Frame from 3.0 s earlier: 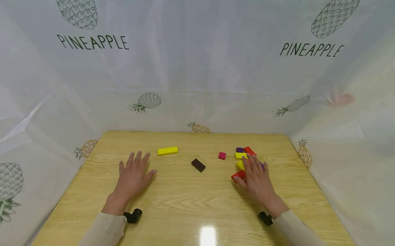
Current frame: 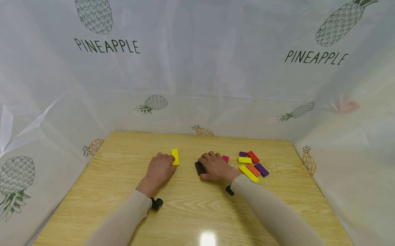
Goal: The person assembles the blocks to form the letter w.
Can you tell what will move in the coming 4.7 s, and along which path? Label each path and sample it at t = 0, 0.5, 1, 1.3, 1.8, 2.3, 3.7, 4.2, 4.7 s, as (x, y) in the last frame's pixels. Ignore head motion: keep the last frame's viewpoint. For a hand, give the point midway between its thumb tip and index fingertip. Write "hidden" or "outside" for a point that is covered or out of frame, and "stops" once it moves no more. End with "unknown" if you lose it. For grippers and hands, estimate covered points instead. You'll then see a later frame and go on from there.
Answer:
long yellow block: (175, 156) (176, 158) (175, 159) (175, 164) (178, 181) (181, 183) stops
dark brown block: (200, 168) (200, 169) (200, 169) (201, 170) (201, 170) (201, 169) (190, 163) (184, 162) (178, 162)
left hand: (175, 165) (178, 160) (177, 160) (177, 165) (181, 183) (184, 187) stops
right hand: (199, 169) (199, 170) (200, 171) (201, 171) (201, 171) (201, 171) (191, 164) unknown

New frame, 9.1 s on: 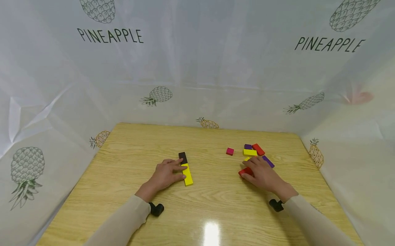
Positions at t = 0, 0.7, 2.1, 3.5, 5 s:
small pink square block: (230, 152) (230, 151) (220, 156) (196, 187) (196, 188)
right hand: (245, 171) (234, 154) (225, 160) (199, 190) (199, 191)

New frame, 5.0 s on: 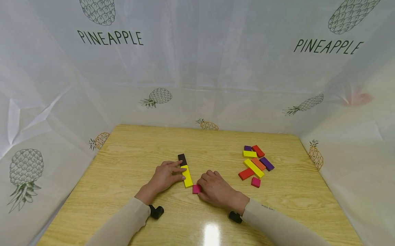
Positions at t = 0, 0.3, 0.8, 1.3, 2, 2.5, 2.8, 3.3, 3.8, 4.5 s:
red rectangular block: (246, 174) (246, 174) (246, 174) (245, 174) (244, 174) (236, 173) (236, 173) (235, 173) (221, 173) (207, 179)
right hand: (199, 193) (199, 193) (205, 182) (237, 177) (249, 179) (241, 178) (241, 176) (240, 177) (225, 178) (211, 183)

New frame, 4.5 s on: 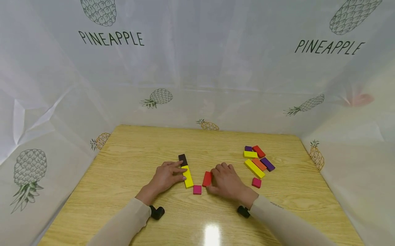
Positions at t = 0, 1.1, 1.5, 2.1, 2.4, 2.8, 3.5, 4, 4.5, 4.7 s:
short yellow block: (251, 154) (251, 154) (251, 154) (251, 154) (251, 154) (247, 153) (240, 155) (227, 163) stops
right hand: (211, 183) (210, 183) (210, 183) (221, 169) (235, 163) (242, 166) (236, 166) (227, 176) (232, 170) (232, 170)

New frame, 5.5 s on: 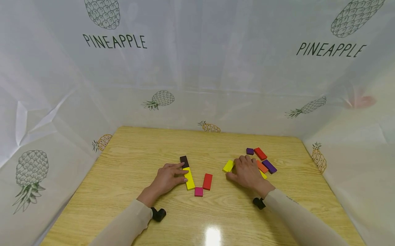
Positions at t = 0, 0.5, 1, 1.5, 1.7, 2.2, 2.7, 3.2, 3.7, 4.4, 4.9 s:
short yellow block: (228, 166) (225, 165) (216, 164) (212, 164) (211, 164) (211, 165) stops
right hand: (233, 172) (229, 169) (220, 168) (216, 168) (215, 167) (215, 168) (214, 169) (213, 170) (213, 170) (214, 169) (221, 167)

